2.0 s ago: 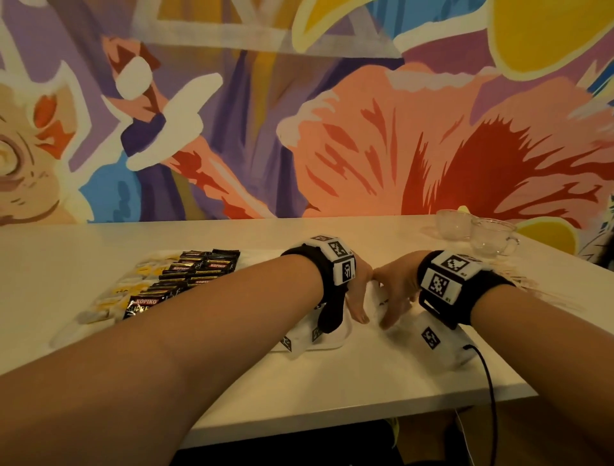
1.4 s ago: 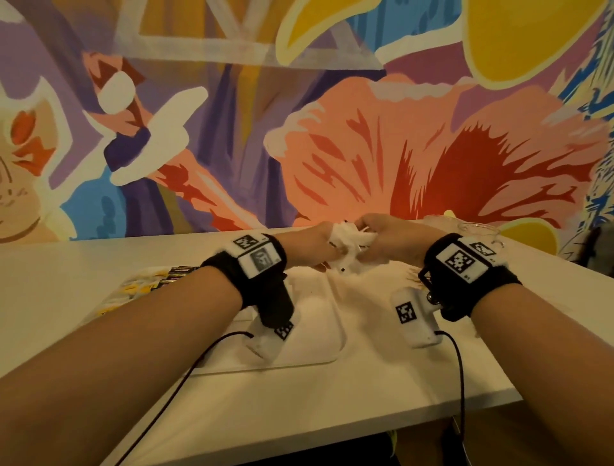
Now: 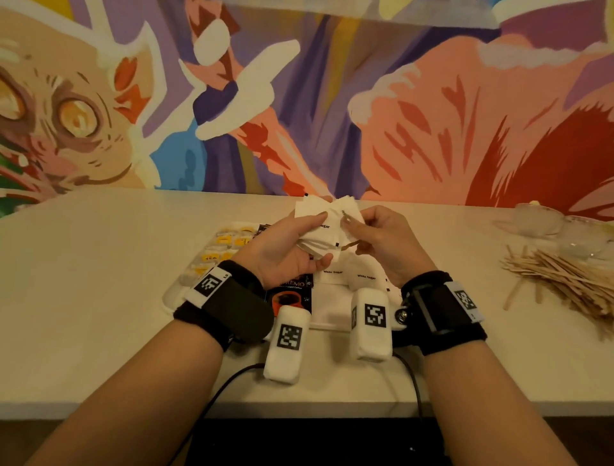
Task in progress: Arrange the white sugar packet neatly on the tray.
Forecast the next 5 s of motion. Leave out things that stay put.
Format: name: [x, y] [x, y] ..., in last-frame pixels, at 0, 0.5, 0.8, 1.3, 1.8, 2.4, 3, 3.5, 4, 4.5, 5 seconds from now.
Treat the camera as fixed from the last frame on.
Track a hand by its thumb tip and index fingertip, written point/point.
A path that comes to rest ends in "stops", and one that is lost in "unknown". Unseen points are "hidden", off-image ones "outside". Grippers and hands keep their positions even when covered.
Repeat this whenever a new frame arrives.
stack of white sugar packets: [326, 223] [302, 224] [297, 225] [302, 231] [298, 236] [300, 225] [306, 230] [307, 241] [304, 240] [308, 228] [311, 233]
white sugar packet: hidden [375, 220] [361, 225] [344, 246] [339, 275] [331, 286] stops
white sugar packet: hidden hidden hidden hidden hidden [326, 239] [369, 282] [368, 287] [368, 287] hidden hidden
white sugar packet: hidden hidden hidden hidden hidden hidden hidden [327, 234] [351, 232] [371, 282] [371, 282]
left hand: [327, 213]/[333, 209] [311, 217]/[320, 213] [307, 220]/[309, 199] [335, 236]/[319, 226] [302, 213]/[312, 211] [320, 229]/[319, 206] [309, 226]/[319, 213] [330, 235]/[327, 218] [305, 208]/[320, 214] [308, 226]/[313, 208] [330, 222]/[332, 214]
right hand: [344, 218]/[350, 223] [364, 226]/[371, 214] [355, 231]/[351, 197] [342, 232]/[332, 210] [344, 262]/[340, 259] [334, 239]/[330, 228] [367, 262]/[371, 267] [333, 246]/[330, 234] [353, 231]/[342, 208] [339, 255]/[336, 237] [338, 224]/[340, 223]

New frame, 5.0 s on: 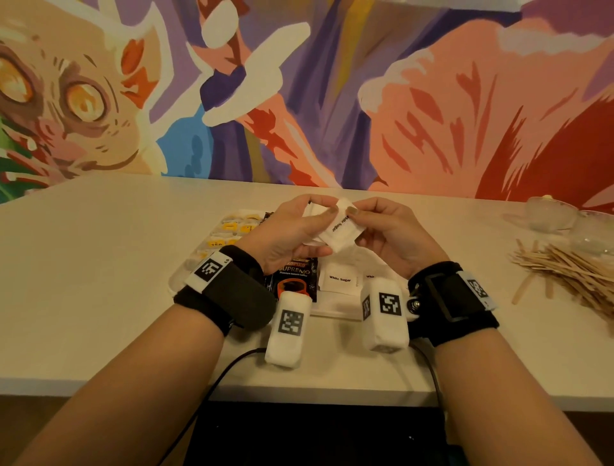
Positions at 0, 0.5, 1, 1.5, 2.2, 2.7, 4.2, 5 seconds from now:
stack of white sugar packets: [319, 221] [318, 213] [322, 298] [327, 250] [332, 195] [327, 204] [300, 200] [330, 202]
white sugar packet: [342, 226] [359, 203] [382, 218] [399, 230] [384, 229] [374, 260] stops
white sugar packet: hidden hidden hidden hidden hidden hidden [352, 242] [339, 270]
left hand: [338, 210]/[340, 202] [319, 199]/[332, 184] [357, 290]/[340, 286] [360, 304]/[350, 290] [330, 186]/[337, 172] [323, 201]/[321, 185] [302, 196]/[305, 178] [334, 213]/[325, 184]
right hand: [346, 213]/[348, 211] [370, 190]/[373, 186] [385, 216]/[381, 198] [399, 212]/[396, 213] [381, 237]/[383, 222] [373, 232]/[379, 223] [358, 232]/[357, 225] [347, 213]/[340, 203]

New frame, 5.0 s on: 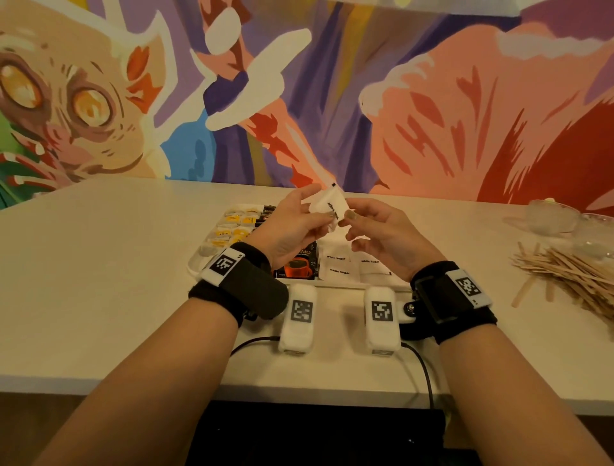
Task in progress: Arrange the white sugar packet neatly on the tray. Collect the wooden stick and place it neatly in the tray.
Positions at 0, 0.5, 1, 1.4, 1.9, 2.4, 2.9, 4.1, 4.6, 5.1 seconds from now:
stack of white sugar packets: [329, 205] [342, 228] [350, 237] [370, 269] [368, 272] [371, 273] [371, 273] [371, 273] hidden hidden
bundle of wooden stir sticks: [570, 273] [570, 273] [570, 273] [570, 273] [570, 273] [570, 273] [570, 273] [570, 273] [570, 273] [549, 265]
left hand: [332, 215]/[324, 187] [342, 227]/[326, 192] [348, 235]/[340, 209] [336, 214]/[348, 213] [306, 251]/[345, 270] [333, 256]/[341, 272] [326, 249]/[347, 262] [393, 232]/[407, 227] [506, 269]/[507, 268] [505, 271]/[511, 273]
right hand: [345, 215]/[339, 206] [345, 230]/[344, 215] [361, 240]/[363, 231] [381, 269]/[382, 268] [373, 276]/[378, 255] [399, 260]/[386, 244] [392, 243]/[383, 241] [451, 224]/[443, 213] [574, 297]/[603, 301] [542, 264]/[570, 248]

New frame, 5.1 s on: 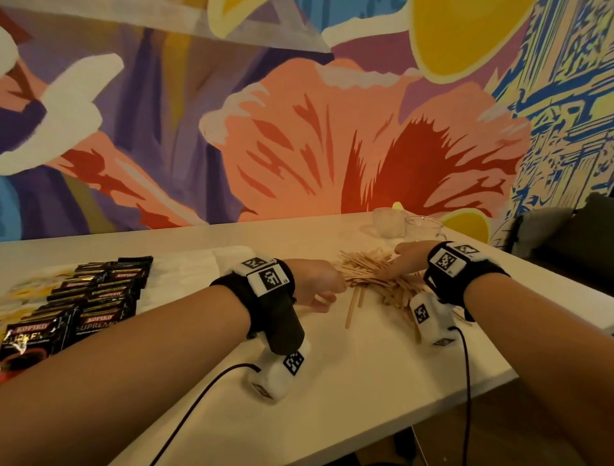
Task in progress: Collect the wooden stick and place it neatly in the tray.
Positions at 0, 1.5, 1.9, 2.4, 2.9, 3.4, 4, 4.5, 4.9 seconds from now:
bundle of wooden stir sticks: [379, 274] hidden [351, 284] [342, 277] [335, 268] [336, 247] [345, 211] [351, 203] [346, 214]

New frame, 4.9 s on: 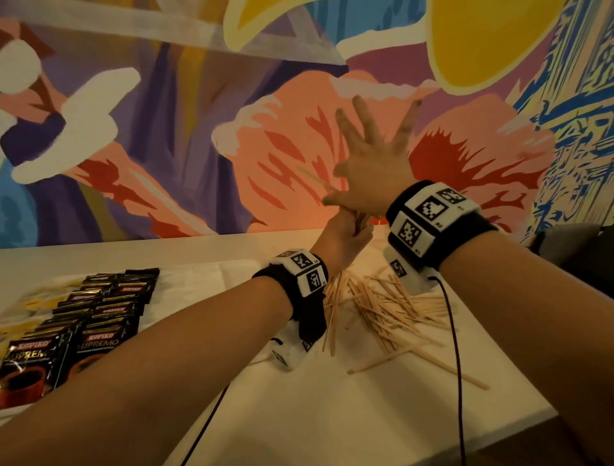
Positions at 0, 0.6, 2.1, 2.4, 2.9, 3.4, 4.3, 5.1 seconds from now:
bundle of wooden stir sticks: [355, 235] [312, 216] [305, 188] [319, 205] [310, 222] [312, 219] [276, 185] [313, 238]
left hand: [370, 224]/[364, 205] [327, 195]/[315, 197] [323, 179]/[310, 170] [337, 203]/[326, 194] [330, 229]/[318, 212] [326, 214]/[318, 201] [297, 168]/[286, 177] [338, 231]/[329, 227]
right hand: [319, 200]/[335, 174] [362, 204]/[357, 186] [344, 247]/[321, 244] [331, 261]/[307, 257] [314, 270]/[295, 264] [322, 264]/[299, 261] [322, 264]/[319, 258] [331, 231]/[329, 218]

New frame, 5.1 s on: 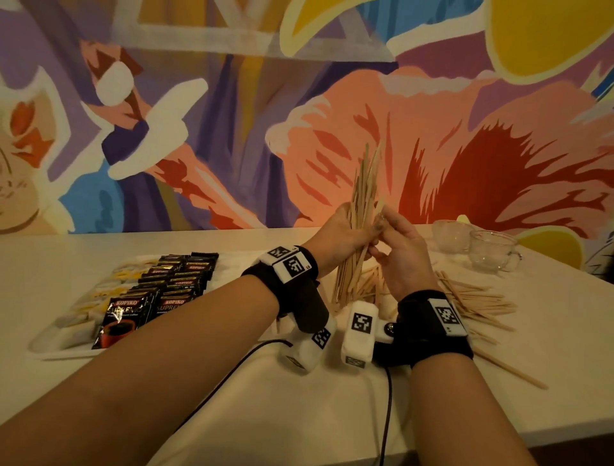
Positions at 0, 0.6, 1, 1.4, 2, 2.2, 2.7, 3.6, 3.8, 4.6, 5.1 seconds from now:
bundle of wooden stir sticks: [359, 226] [344, 196] [348, 202] [354, 202] [348, 227] [349, 230] [343, 232] [340, 223] [341, 228] [350, 239] [352, 245]
left hand: [384, 219]/[375, 216] [367, 188]/[359, 186] [370, 202]/[363, 200] [379, 214]/[372, 213] [372, 237]/[368, 252] [371, 239]/[365, 261] [366, 211]/[372, 216] [335, 149]/[333, 148] [336, 147]/[338, 160] [368, 194]/[364, 177] [368, 192]/[363, 179]
right hand: [376, 219]/[375, 207] [363, 245]/[329, 256] [362, 246]/[333, 243] [354, 242]/[338, 233] [335, 245]/[328, 237] [332, 244]/[328, 241] [328, 248]/[330, 257] [330, 244]/[326, 249] [328, 241]/[323, 244] [327, 249]/[339, 261] [327, 250]/[343, 260]

